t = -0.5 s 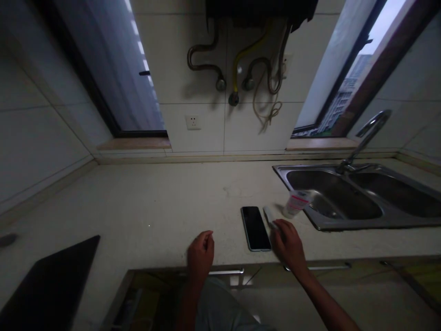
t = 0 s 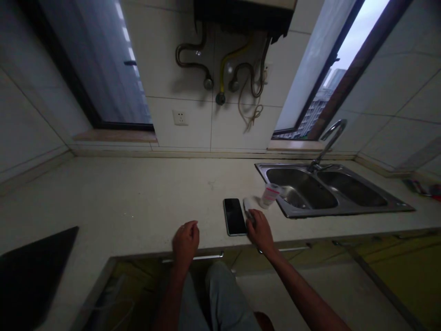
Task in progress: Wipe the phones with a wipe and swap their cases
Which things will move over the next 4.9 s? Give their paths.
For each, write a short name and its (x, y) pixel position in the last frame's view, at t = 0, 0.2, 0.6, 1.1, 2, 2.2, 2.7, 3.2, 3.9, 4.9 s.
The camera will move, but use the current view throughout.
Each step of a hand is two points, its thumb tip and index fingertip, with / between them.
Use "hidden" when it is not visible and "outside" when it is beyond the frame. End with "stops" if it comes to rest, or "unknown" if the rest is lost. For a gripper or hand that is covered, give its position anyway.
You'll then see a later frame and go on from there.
smartphone with black screen and white back: (234, 216) (234, 216) (235, 215) (227, 215) (209, 215) (210, 214) (208, 221) (206, 221) (209, 216) (208, 217)
white wipe: (248, 207) (250, 206) (251, 204) (244, 209) (241, 209) (240, 210) (242, 212) (242, 211) (242, 212) (246, 216)
left hand: (195, 226)/(197, 223) (194, 226)/(196, 222) (241, 233)/(238, 215) (238, 236)/(236, 220) (212, 225)/(202, 210) (215, 219)/(203, 203) (206, 217)/(192, 207) (191, 234)/(195, 232) (216, 219)/(200, 205) (213, 225)/(197, 211)
right hand: (250, 220)/(247, 211) (253, 219)/(251, 211) (251, 218)/(248, 211) (248, 220)/(243, 219) (246, 220)/(241, 219) (246, 221)/(242, 220) (248, 222)/(243, 220) (249, 221)/(245, 219) (249, 221)/(245, 217) (251, 219)/(248, 213)

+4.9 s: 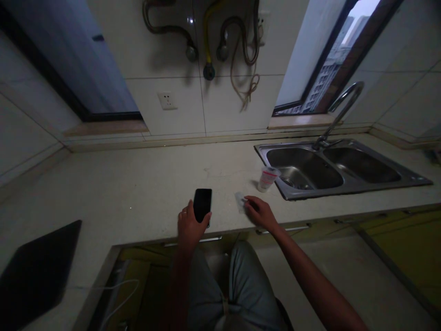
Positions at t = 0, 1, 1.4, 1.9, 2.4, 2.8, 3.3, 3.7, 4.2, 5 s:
smartphone with black screen and white back: (202, 205) (204, 203) (223, 201) (215, 207) (213, 206) (214, 203) (214, 201) (215, 202) (214, 195) (211, 195)
light blue phone case: hidden hidden (225, 204) (215, 210) (213, 208) (214, 205) (214, 203) (216, 204) (217, 197) (215, 197)
left hand: (207, 213)/(192, 200) (209, 209)/(191, 194) (226, 204)/(205, 192) (214, 203)/(212, 202) (209, 200)/(210, 207) (211, 196)/(210, 203) (211, 194)/(210, 199) (213, 195)/(211, 199) (228, 207)/(213, 192) (221, 213)/(221, 204)
right hand: (247, 205)/(243, 199) (271, 189)/(276, 180) (222, 225)/(216, 220) (233, 229)/(227, 214) (226, 229)/(223, 220) (226, 225)/(220, 215) (225, 224)/(223, 215) (225, 224)/(224, 215) (227, 218)/(226, 211) (224, 210)/(220, 202)

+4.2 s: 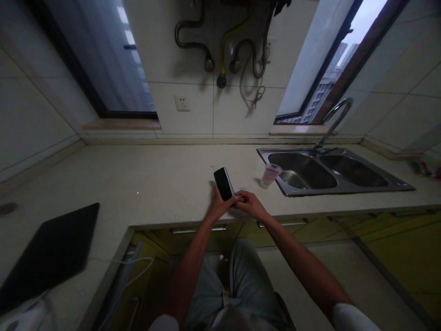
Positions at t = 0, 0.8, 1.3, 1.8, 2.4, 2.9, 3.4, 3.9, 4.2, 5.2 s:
smartphone with black screen and white back: (224, 185) (222, 183) (220, 192) (203, 185) (202, 189) (202, 189) (198, 193) stops
light blue phone case: (227, 185) (225, 184) (242, 173) (236, 184) (232, 191) (232, 193) (232, 192) (229, 192) stops
white wipe: (243, 190) (243, 190) (243, 190) (243, 190) (243, 190) (243, 190) (243, 190) (247, 195) (260, 195) (248, 195)
clear bottle with pink label: (270, 175) (270, 175) (270, 175) (270, 175) (270, 175) (270, 175) (270, 175) (275, 184) (280, 192) (277, 202)
left hand: (236, 196)/(221, 184) (229, 199)/(230, 192) (223, 203)/(227, 194) (211, 190)/(197, 180) (208, 193)/(196, 185) (206, 193)/(194, 186) (241, 208)/(238, 196) (250, 203)/(243, 190) (267, 195)/(258, 189) (253, 197)/(254, 193)
right hand: (234, 205)/(233, 200) (232, 198)/(227, 192) (250, 185)/(249, 184) (244, 194)/(247, 195) (239, 199)/(241, 198) (238, 203)/(239, 201) (262, 187)/(262, 184) unknown

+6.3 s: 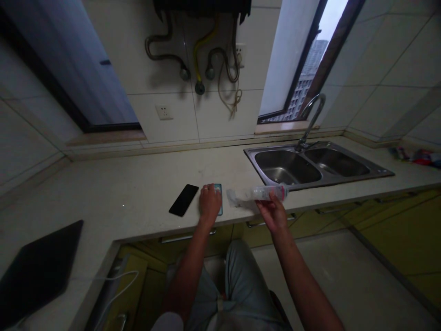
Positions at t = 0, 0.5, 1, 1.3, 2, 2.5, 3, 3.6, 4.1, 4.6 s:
white wipe: (233, 197) (234, 201) (228, 198) (224, 196) (221, 193) (223, 193) (221, 192) (221, 192) (223, 189) (223, 194)
clear bottle with pink label: (268, 193) (278, 196) (274, 196) (265, 198) (254, 186) (237, 177) (235, 181) (233, 177) (243, 171) (244, 179)
left hand: (218, 191)/(215, 187) (236, 196)/(233, 190) unknown
right hand: (270, 193)/(271, 190) (279, 196)/(280, 193) (276, 196)/(277, 193) (265, 198)/(266, 196) (245, 192)/(250, 184) (231, 183)/(234, 176) (231, 186)/(232, 179) (231, 185)/(233, 176) (248, 171)/(247, 169) (253, 174)/(252, 175)

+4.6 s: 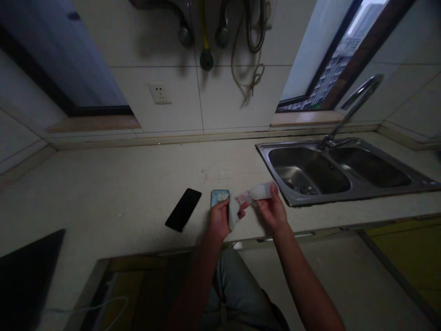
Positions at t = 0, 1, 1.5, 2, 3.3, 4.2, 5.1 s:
light blue phone case: (219, 200) (219, 200) (219, 200) (221, 211) (226, 210) (227, 205) (225, 211)
white wipe: (233, 211) (225, 208) (223, 216) (237, 224) (238, 191) (224, 204) (224, 245)
clear bottle with pink label: (260, 192) (274, 186) (269, 184) stops
left hand: (232, 198)/(236, 197) (222, 199)/(222, 198) (221, 206)/(221, 203) (220, 202)/(224, 201) (212, 191)/(229, 192) (211, 191)/(231, 191) (205, 192)/(225, 194)
right hand: (272, 185)/(269, 185) (266, 185)/(269, 180) (272, 205)/(275, 199) (238, 219)/(236, 216) (237, 193)/(235, 194) (212, 237)/(214, 210) (228, 252)/(221, 243)

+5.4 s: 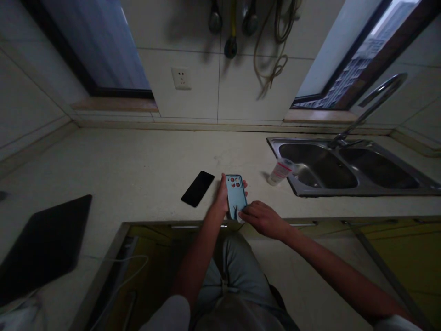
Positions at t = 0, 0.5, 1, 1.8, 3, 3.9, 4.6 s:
light blue phone case: (236, 196) (239, 203) (236, 196) (234, 195) (237, 203) (243, 189) (241, 195)
white wipe: (240, 215) (237, 185) (245, 198) (241, 209) hidden (246, 175) (238, 172)
left hand: (223, 175)/(240, 179) (231, 176)/(244, 182) (224, 176)/(240, 179) (219, 175)/(233, 174) (229, 178)/(242, 180) unknown
right hand: (246, 219)/(238, 218) (244, 189)/(239, 184) (234, 221)/(235, 202) (231, 226)/(232, 211) (232, 180)/(224, 178) (253, 173)/(251, 172) (242, 175)/(237, 168)

